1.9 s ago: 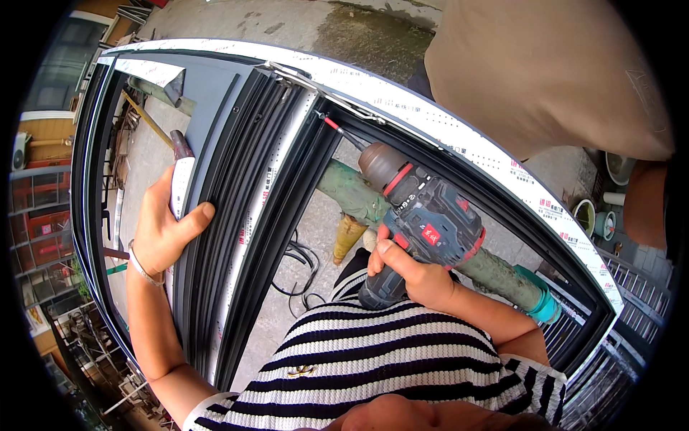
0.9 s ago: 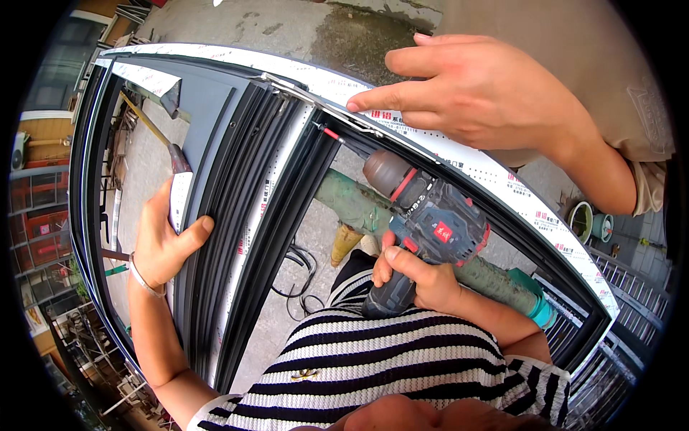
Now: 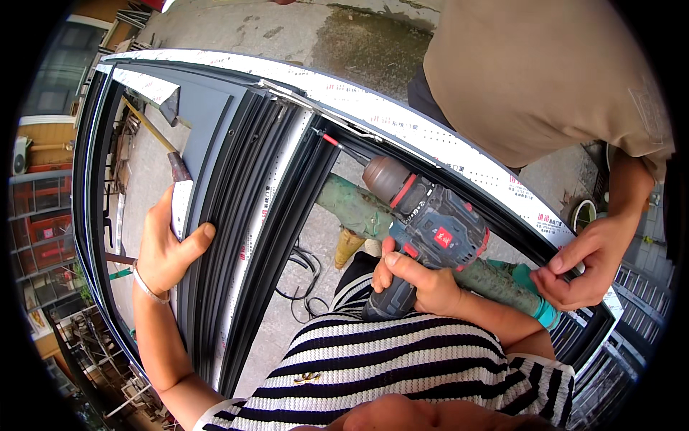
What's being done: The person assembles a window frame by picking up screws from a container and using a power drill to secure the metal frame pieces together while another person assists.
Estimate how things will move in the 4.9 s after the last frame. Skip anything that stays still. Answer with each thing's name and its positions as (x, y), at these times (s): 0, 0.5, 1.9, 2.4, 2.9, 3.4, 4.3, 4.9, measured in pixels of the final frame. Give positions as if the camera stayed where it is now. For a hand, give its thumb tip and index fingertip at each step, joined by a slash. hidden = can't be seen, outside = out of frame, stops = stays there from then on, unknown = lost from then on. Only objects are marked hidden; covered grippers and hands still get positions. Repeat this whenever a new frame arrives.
small silver screw: (318, 133) (320, 133) (318, 130) (324, 144) (319, 147) (311, 147) (313, 135) (314, 135)
left hand: (211, 230)/(203, 191) (210, 230)/(202, 192) (354, 170)/(324, 127) (356, 183)/(320, 141) (350, 189)/(315, 146) (178, 230)/(180, 211) (201, 239)/(199, 221) (199, 238)/(196, 222)
right hand: (387, 259)/(383, 250) (389, 258)/(384, 251) (386, 245)/(373, 231) (390, 254)/(380, 239) (385, 253)/(374, 238) (390, 251)/(382, 241) (395, 257)/(393, 248) (396, 258)/(393, 249)

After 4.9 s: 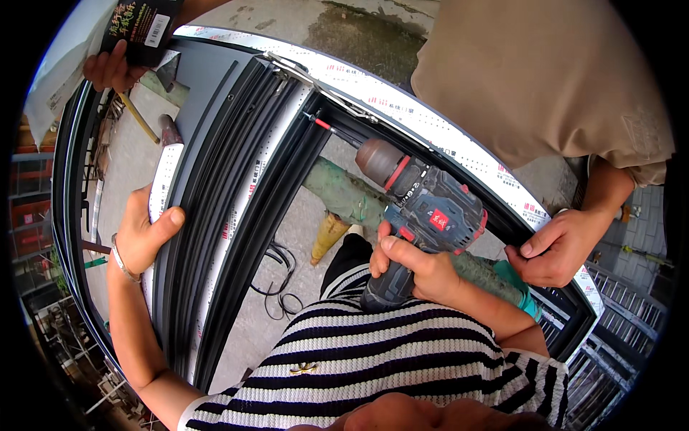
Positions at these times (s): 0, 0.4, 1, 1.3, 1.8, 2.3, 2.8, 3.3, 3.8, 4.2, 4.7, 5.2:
gray and red cordless drill: (427, 209) (426, 205) (426, 200) (424, 201) (410, 217) (430, 242) (417, 275) (404, 277) (399, 277) (433, 254) (451, 260) (448, 260)
left hand: (182, 211)/(178, 199) (182, 212)/(179, 198) (183, 212)/(177, 199) (183, 214)/(178, 198) (183, 211)/(183, 201) (186, 183)/(189, 180) (209, 192)/(182, 155) (288, 163)/(286, 99) (296, 159)/(288, 96) (310, 154)/(297, 107) stops
right hand: (383, 242)/(380, 234) (382, 239)/(378, 232) (381, 236)/(377, 229) (378, 236)/(374, 229) (365, 245)/(357, 218) (396, 276)/(385, 245) (404, 307)/(401, 283) (411, 300)/(413, 290) (413, 297)/(415, 278) (441, 272)/(444, 260) (454, 280)/(460, 274) (452, 279)/(457, 272)

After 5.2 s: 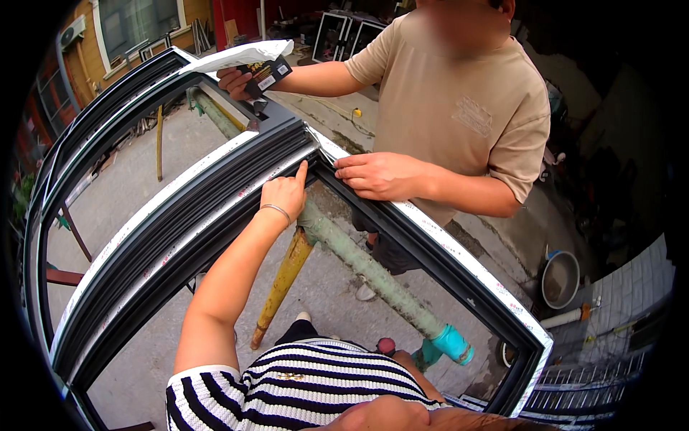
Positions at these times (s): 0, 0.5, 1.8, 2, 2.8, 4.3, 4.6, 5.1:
gray and red cordless drill: (385, 347) (381, 351) (362, 365) (364, 367) (371, 375) (383, 381) stops
left hand: (299, 192)/(302, 162) (295, 192)/(300, 160) (280, 189)/(294, 158) (279, 189)/(293, 157) (290, 190)/(300, 158) (303, 174)/(306, 166) (304, 125)/(312, 135) (319, 140)/(320, 145)
right hand: (388, 363)/(395, 360) (382, 366)/(389, 363) (370, 374)/(376, 373) (368, 379)/(374, 379) (369, 388)/(376, 390) (370, 389)/(375, 390) stops

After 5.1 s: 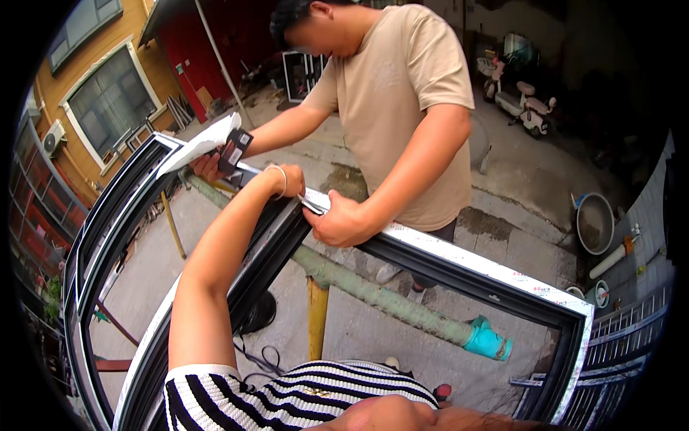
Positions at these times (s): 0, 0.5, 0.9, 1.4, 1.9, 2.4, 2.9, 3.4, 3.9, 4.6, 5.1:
gray and red cordless drill: (442, 392) (442, 390) (442, 388) (442, 386) (442, 385) (426, 422) outside outside outside outside outside
left hand: (299, 190)/(302, 194) (298, 193)/(300, 194) (299, 185)/(302, 187) (335, 342)/(338, 333) (317, 356)/(314, 345) (332, 368)/(335, 356) (346, 399)/(355, 392) outside outside outside outside
right hand: (428, 402)/(433, 400) (426, 394)/(432, 392) (429, 400)/(434, 398) (434, 397)/(440, 396) (433, 405)/(439, 404) outside outside outside (306, 430)/(303, 430) (308, 430)/outside outside

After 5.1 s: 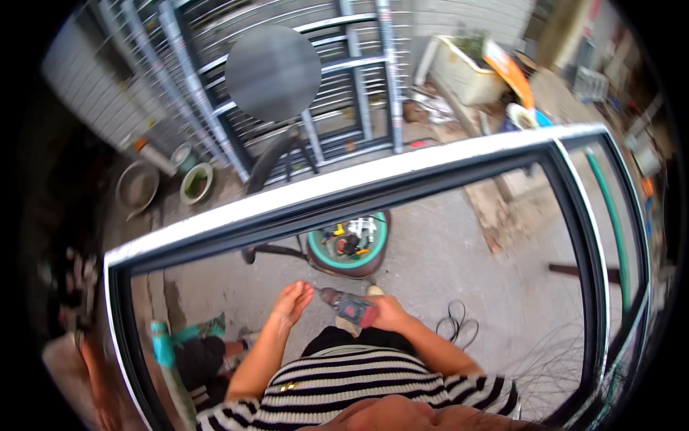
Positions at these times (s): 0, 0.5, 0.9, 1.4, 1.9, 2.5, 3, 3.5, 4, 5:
gray and red cordless drill: (351, 308) (382, 310) (475, 321) (530, 374) (522, 402) (539, 376) (540, 368) (544, 371) (535, 373) (536, 371)
small silver screw: hidden hidden (476, 249) (597, 303) (580, 357) (591, 338) (591, 335) (594, 337) (585, 333) (584, 330)
left hand: (299, 283)/(303, 283) (331, 248)/(336, 250) (475, 242)/(477, 246) (604, 312)/(601, 323) (598, 337)/(606, 335) (597, 333)/(603, 330) (597, 334)/(603, 330) (598, 329)/(603, 328) stops
right hand: (361, 320)/(359, 301) (383, 328)/(390, 313) (457, 336)/(465, 333) (524, 357)/(532, 356) (527, 381)/(533, 382) (537, 365)/(540, 368) (536, 361)/(537, 365) (541, 365)/(545, 368) stops

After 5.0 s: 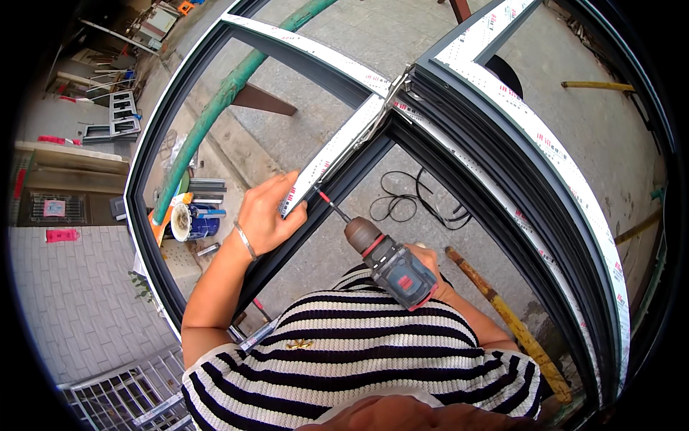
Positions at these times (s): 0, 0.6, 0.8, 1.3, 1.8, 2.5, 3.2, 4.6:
gray and red cordless drill: (395, 269) (397, 262) (393, 257) (389, 241) (377, 248) (368, 262) (401, 270) (429, 258)
left hand: (297, 204)/(297, 175) (300, 204)/(298, 175) (300, 202)/(298, 172) (302, 197)/(299, 171) (296, 196)/(292, 171) (288, 202)/(287, 174) (334, 158)/(323, 107) (385, 128)/(368, 72)
right hand: (386, 276)/(388, 259) (383, 273)/(386, 258) (382, 267)/(385, 253) (385, 260)/(387, 240) (379, 264)/(383, 244) (381, 270)/(382, 243) (415, 270)/(414, 245) (431, 273)/(434, 247)

